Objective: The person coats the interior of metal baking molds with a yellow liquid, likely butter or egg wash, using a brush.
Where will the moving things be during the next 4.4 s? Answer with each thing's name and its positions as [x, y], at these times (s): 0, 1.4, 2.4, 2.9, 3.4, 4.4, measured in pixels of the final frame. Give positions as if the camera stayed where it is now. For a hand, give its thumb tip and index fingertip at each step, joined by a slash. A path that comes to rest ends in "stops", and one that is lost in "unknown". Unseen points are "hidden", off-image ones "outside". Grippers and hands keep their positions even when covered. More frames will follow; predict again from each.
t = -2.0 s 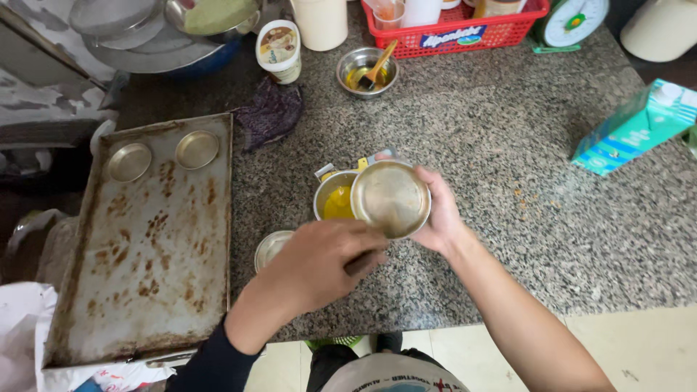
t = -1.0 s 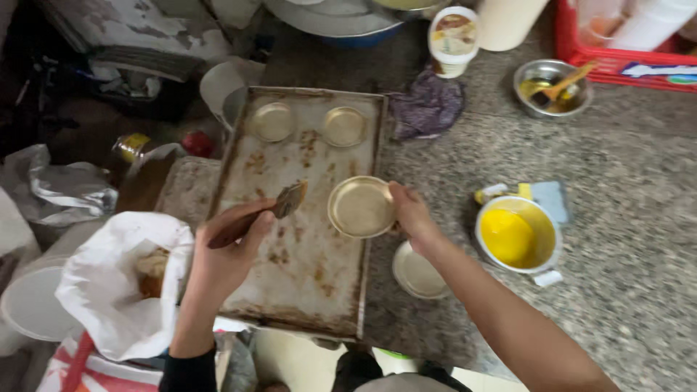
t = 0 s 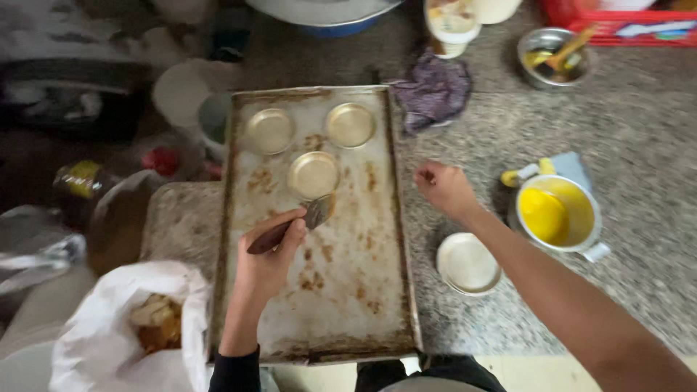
pastry brush with dark wooden handle: [291, 224] [595, 198] [619, 189] outside outside outside
small round metal baking mold: [469, 264] outside outside outside outside outside
left hand: [300, 223]/[301, 212] [618, 196]/[594, 200] [634, 199]/[621, 189] outside outside outside
right hand: [415, 179]/[417, 175] outside outside/[671, 174] outside/[661, 180] outside outside

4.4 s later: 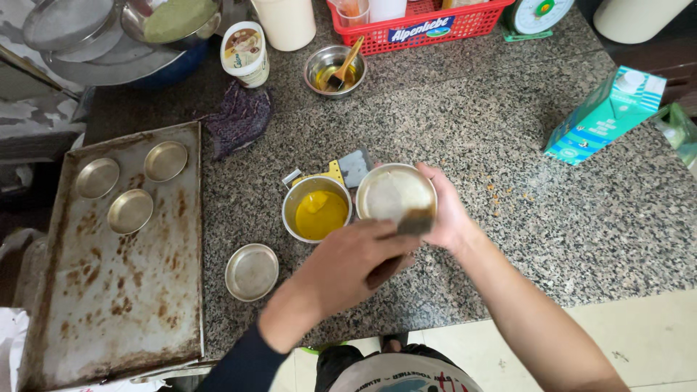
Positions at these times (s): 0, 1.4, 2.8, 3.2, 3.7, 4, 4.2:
pastry brush with dark wooden handle: [396, 248] [358, 203] [318, 202] [298, 190] [352, 215] [358, 217] [366, 214]
left hand: [406, 260]/[414, 243] [373, 218]/[379, 198] [329, 201]/[320, 209] [301, 194]/[302, 186] [346, 241]/[359, 214] [349, 246]/[369, 220] [357, 243]/[376, 215]
right hand: [420, 161]/[378, 169] [412, 158]/[375, 174] [433, 173]/[392, 184] [428, 167]/[390, 176] [408, 164]/[371, 176] [411, 163]/[374, 174] [414, 162]/[376, 173]

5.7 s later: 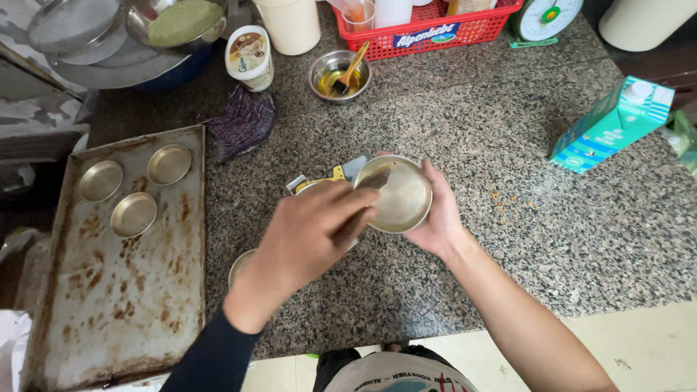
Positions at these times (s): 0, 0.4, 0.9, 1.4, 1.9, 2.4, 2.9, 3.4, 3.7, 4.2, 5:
pastry brush with dark wooden handle: [359, 207] [374, 232] [356, 220] [353, 233] [363, 255] [349, 208] [367, 262] [75, 294] [10, 327] [23, 301] [131, 255]
small round metal baking mold: [393, 194] [389, 199] [392, 201] [389, 197] [388, 196] [387, 199] [367, 212] [242, 211] [180, 237] [177, 243] [171, 243]
left hand: [370, 216]/[373, 196] [379, 256]/[391, 235] [369, 243]/[377, 223] [375, 236]/[380, 214] [381, 254]/[384, 236] [365, 222]/[368, 199] [374, 275]/[383, 252] [85, 290]/[89, 273] [14, 326]/[21, 311] [27, 302]/[36, 287] [130, 255]/[143, 244]
right hand: [430, 158]/[379, 158] [420, 163]/[373, 163] [420, 167]/[375, 163] [417, 171]/[375, 160] [417, 165]/[374, 158] [417, 164]/[371, 163] [385, 168]/[344, 179] [270, 181]/[261, 194] [200, 219]/[205, 214] [200, 222]/[199, 212] [273, 254]/[281, 251]

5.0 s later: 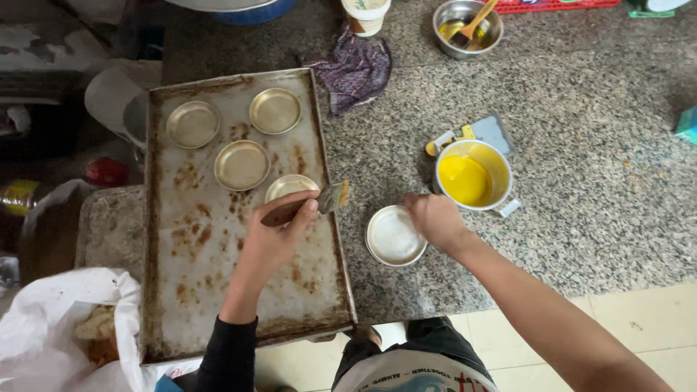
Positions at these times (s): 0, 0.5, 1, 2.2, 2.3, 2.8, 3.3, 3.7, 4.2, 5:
pastry brush with dark wooden handle: [307, 206] [388, 180] [494, 160] [630, 170] [666, 175] [689, 136] outside outside outside outside
small round metal baking mold: [395, 235] [500, 161] [639, 141] [607, 152] [615, 149] [690, 123] outside outside outside [659, 147]
left hand: [311, 205]/[314, 195] [402, 178]/[395, 168] [514, 161]/[494, 168] [630, 182]/[647, 156] [664, 198]/[688, 172] outside outside outside outside outside
right hand: [406, 212]/[412, 209] [510, 143]/[491, 138] [655, 114]/[588, 122] [603, 115]/[547, 136] [609, 113]/[550, 137] outside/[623, 105] outside/[645, 95] outside/[619, 105] [685, 90]/[612, 108] [643, 107]/[587, 130]

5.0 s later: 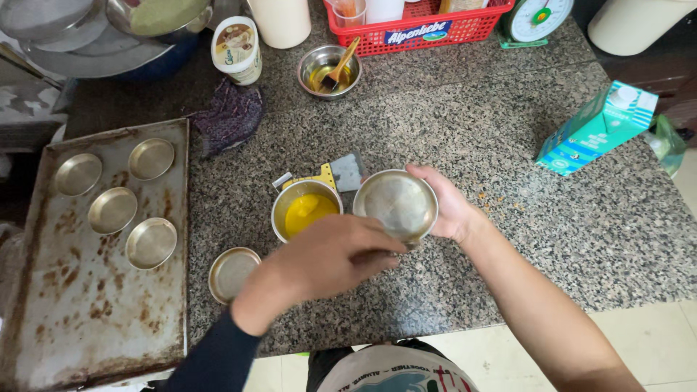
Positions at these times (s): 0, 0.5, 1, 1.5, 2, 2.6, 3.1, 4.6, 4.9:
pastry brush with dark wooden handle: [381, 253] [292, 191] [306, 206] [289, 192] [346, 214] [360, 219] [362, 203] [354, 239] [354, 236]
small round metal baking mold: [395, 207] [404, 198] [396, 210] [397, 202] [384, 204] [389, 199] [387, 195] [376, 190] [375, 185]
left hand: [391, 261]/[402, 247] [305, 186]/[308, 179] [316, 205]/[309, 212] [292, 198]/[290, 187] [344, 239]/[356, 214] [355, 246]/[372, 217] [354, 228]/[368, 202] [357, 251]/[367, 236] [371, 244]/[373, 228]
right hand: [412, 164]/[376, 183] [433, 158]/[392, 171] [421, 176]/[380, 189] [422, 168]/[382, 179] [404, 163]/[369, 180] [411, 162]/[375, 172] [413, 158]/[372, 158] [405, 158]/[365, 150] [400, 162]/[365, 145]

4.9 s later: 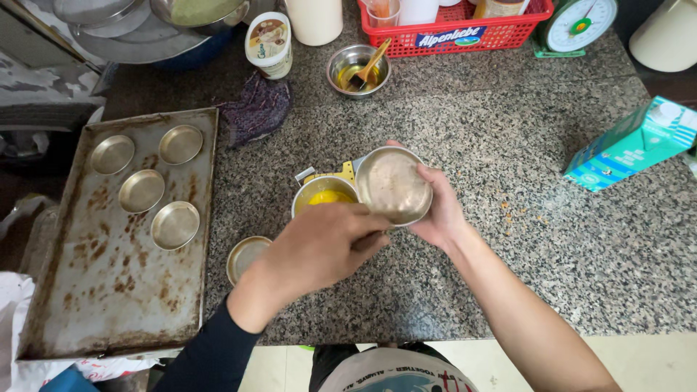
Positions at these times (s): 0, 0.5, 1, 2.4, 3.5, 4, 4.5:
pastry brush with dark wooden handle: [370, 234] [363, 215] [354, 204] [349, 254] outside outside [67, 244]
small round metal baking mold: [394, 186] [390, 185] [395, 191] [351, 201] [70, 241] [48, 238] [48, 238]
left hand: [387, 243]/[390, 228] [364, 231]/[375, 211] [371, 202]/[378, 182] [363, 267]/[371, 248] outside outside [69, 246]/[84, 233]
right hand: [421, 165]/[387, 146] [417, 167]/[387, 143] [430, 159]/[385, 148] [386, 150]/[341, 159] [135, 240]/[139, 238] [124, 236]/[140, 224] [266, 227]/[274, 223]

